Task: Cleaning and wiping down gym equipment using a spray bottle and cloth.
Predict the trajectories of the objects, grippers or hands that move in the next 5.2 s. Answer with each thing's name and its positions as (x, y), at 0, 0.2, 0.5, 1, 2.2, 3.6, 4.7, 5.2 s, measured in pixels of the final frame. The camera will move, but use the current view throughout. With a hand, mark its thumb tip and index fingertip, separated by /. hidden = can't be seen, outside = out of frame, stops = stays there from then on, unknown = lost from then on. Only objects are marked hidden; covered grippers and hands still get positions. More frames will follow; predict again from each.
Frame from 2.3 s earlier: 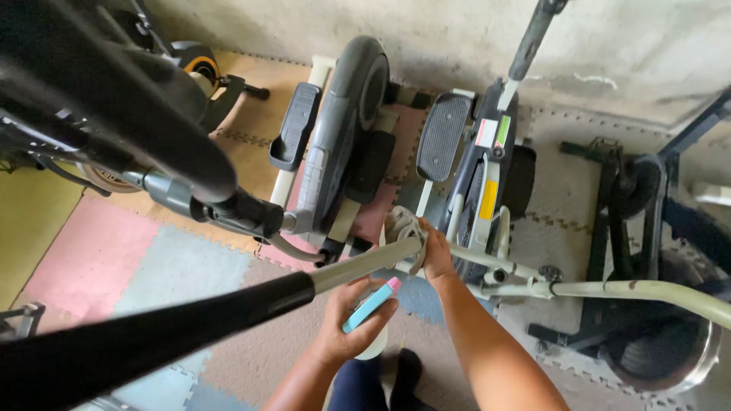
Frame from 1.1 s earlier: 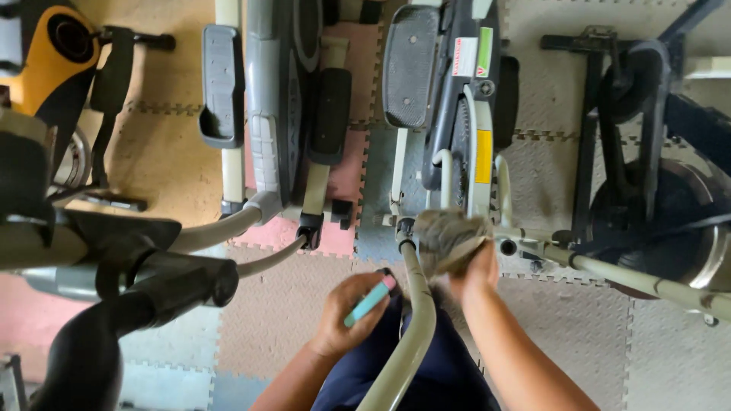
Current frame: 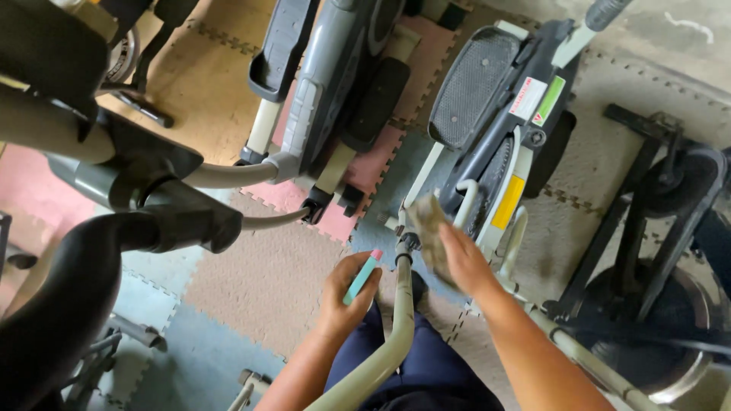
spray bottle with teal head and pink nozzle: (361, 281) (362, 281) (358, 282) (355, 299) (365, 359) outside outside outside
beige cleaning cloth: (431, 232) (397, 235) (389, 220) (385, 268) (465, 251) (452, 339) (423, 361) (442, 348)
left hand: (376, 272)/(373, 256) (377, 274)/(373, 256) (374, 275)/(370, 257) (372, 291)/(365, 273) (392, 348)/(388, 328) outside outside outside
right hand: (445, 230)/(435, 223) (391, 234)/(395, 227) (396, 216)/(401, 219) (386, 254)/(389, 260) (456, 245)/(455, 236) (454, 376)/(470, 350) (448, 376)/(461, 361) (480, 323)/(449, 317)

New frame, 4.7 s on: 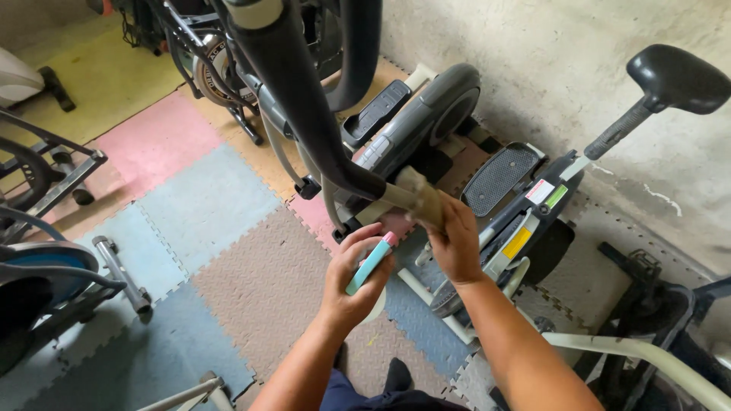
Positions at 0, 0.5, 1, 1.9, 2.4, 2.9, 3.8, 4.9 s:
spray bottle with teal head and pink nozzle: (369, 274) (361, 269) (306, 254) (282, 241) (340, 250) (371, 239) (360, 248) (246, 216)
beige cleaning cloth: (413, 200) (416, 270) (370, 244) (421, 205) (415, 216) (411, 241) (429, 243) (315, 180)
left hand: (389, 263)/(387, 243) (384, 258)/(382, 239) (330, 248)/(334, 228) (305, 241)/(311, 227) (359, 252)/(366, 247) (381, 245)/(389, 230) (378, 249)/(381, 237) (266, 213)/(279, 192)
right hand: (423, 224)/(434, 197) (447, 255)/(428, 248) (409, 218)/(384, 207) (415, 234)/(432, 214) (410, 235)/(428, 212) (414, 266)/(414, 250) (427, 245)/(424, 236) (298, 194)/(322, 160)

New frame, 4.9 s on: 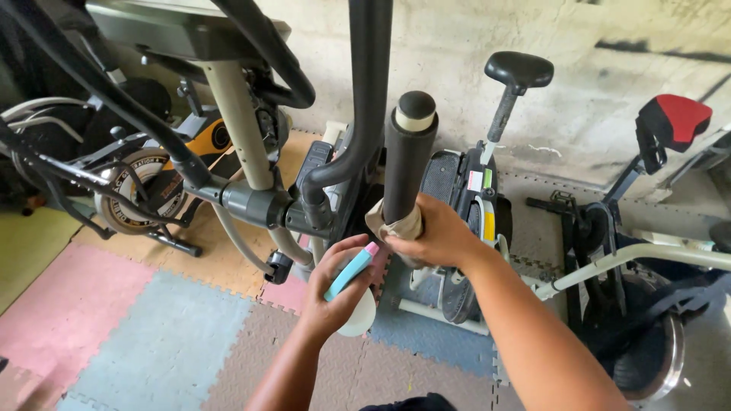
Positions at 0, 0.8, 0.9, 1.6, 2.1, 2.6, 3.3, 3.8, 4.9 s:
spray bottle with teal head and pink nozzle: (353, 283) (428, 309) (432, 310) (472, 317) (461, 310) (410, 283) (316, 292) (295, 282) (251, 235)
beige cleaning cloth: (394, 226) (460, 227) (466, 222) (430, 212) (470, 211) (442, 153) (398, 183) (377, 210) (363, 205)
left hand: (368, 272)/(371, 249) (444, 289)/(435, 273) (447, 289)/(439, 272) (480, 290)/(471, 274) (474, 287)/(464, 269) (439, 267)/(437, 240) (353, 286)/(358, 264) (327, 271)/(331, 247) (275, 240)/(286, 225)
right hand: (388, 243)/(388, 209) (457, 238)/(464, 216) (464, 233)/(468, 211) (419, 237)/(424, 200) (468, 236)/(469, 221) (496, 132)/(442, 103) (418, 172)/(423, 143) (378, 233)/(411, 196) (338, 243)/(328, 216)

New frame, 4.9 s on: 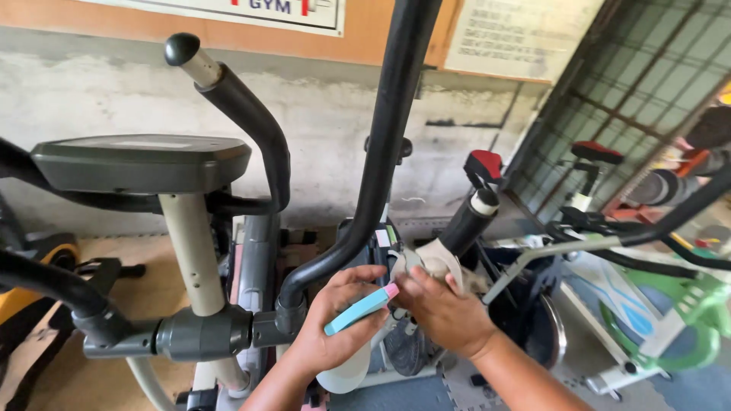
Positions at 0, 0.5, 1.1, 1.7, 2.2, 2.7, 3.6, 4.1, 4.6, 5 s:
spray bottle with teal head and pink nozzle: (353, 324) (342, 331) (351, 333) (338, 332) (365, 337) (363, 344) (360, 331) (370, 324) (384, 312) (398, 286)
beige cleaning cloth: (428, 263) (470, 238) (480, 209) (419, 362) (456, 214) (515, 228) (470, 253) (434, 304) (418, 283) (425, 285)
left hand: (383, 318)/(387, 299) (367, 329)/(377, 320) (377, 327)/(386, 314) (364, 327)/(368, 314) (391, 337)/(397, 326) (386, 341)/(396, 331) (382, 327)/(390, 323) (392, 318)/(397, 309) (400, 304)/(403, 288) (403, 300)/(395, 279)
right hand: (412, 305)/(397, 283) (409, 273)/(406, 249) (418, 237)/(429, 206) (419, 342)/(428, 333) (451, 205)/(467, 188) (514, 252)/(528, 233) (518, 210)/(476, 197) (450, 279)/(439, 289) (437, 285)/(430, 279) (433, 269)/(429, 285)

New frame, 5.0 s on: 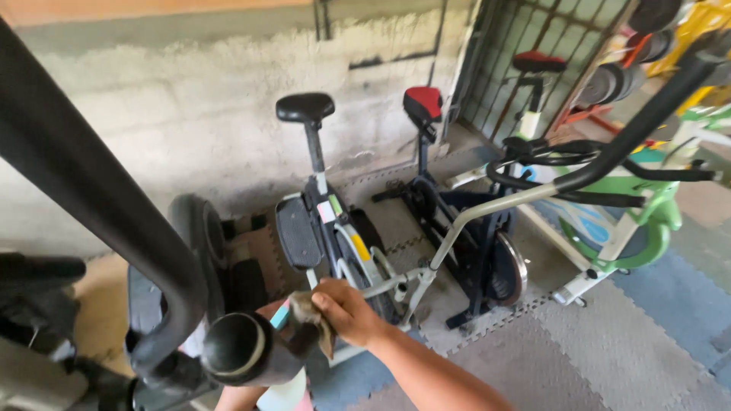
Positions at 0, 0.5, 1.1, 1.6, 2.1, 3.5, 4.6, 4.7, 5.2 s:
spray bottle with teal head and pink nozzle: (281, 322) (299, 337) (320, 375) (296, 369) (275, 362) outside (353, 403) (374, 384) (432, 331)
beige cleaning cloth: (312, 316) (329, 293) (323, 302) (337, 310) (324, 308) outside (468, 335) (492, 296) (468, 225)
left hand: (287, 342)/(278, 311) (308, 327)/(300, 309) (312, 347)/(296, 333) unknown
right hand: (316, 296)/(322, 309) (340, 272)/(331, 280) (335, 280)/(321, 293) (357, 286)/(343, 291) (342, 297)/(329, 298) outside (483, 325)/(473, 318) (510, 293)/(507, 282) (467, 249)/(462, 232)

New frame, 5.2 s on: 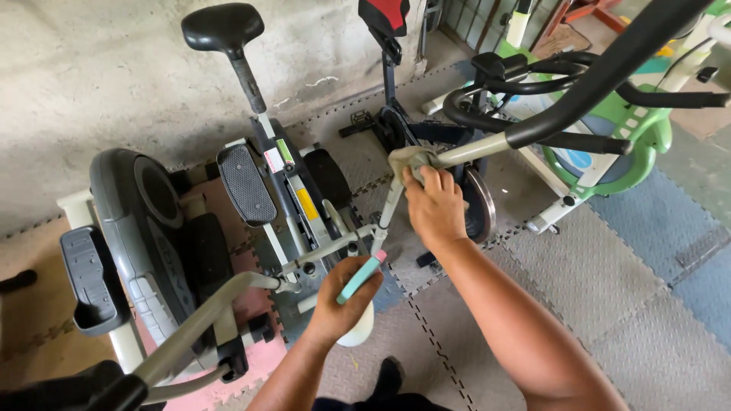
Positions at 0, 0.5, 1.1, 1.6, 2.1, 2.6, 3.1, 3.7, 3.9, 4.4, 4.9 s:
spray bottle with teal head and pink nozzle: (359, 290) (380, 253) (358, 224) (336, 222) (364, 212) (393, 214) (398, 219) (413, 217) (410, 223) (376, 229) (362, 246)
beige cleaning cloth: (411, 163) (431, 142) (423, 163) (389, 174) (457, 137) (421, 154) (397, 168) (497, 149) (475, 139) (402, 182) (389, 216)
left hand: (377, 279)/(375, 266) (399, 243)/(396, 229) (375, 213)/(377, 207) (353, 212)/(354, 205) (380, 199)/(380, 194) (410, 199)/(406, 192) (413, 204)/(405, 196) (428, 202)/(420, 193) (425, 207)/(418, 197) (388, 216)/(381, 207) (375, 236)/(371, 229)
right hand: (410, 192)/(405, 172) (431, 167)/(418, 141) (440, 164)/(421, 163) (382, 198)/(382, 192) (483, 137)/(480, 138) (450, 151)/(442, 149) (410, 172)/(410, 172) (522, 150)/(520, 131) (479, 172)/(490, 147) (396, 198)/(401, 184) (387, 228)/(392, 216)

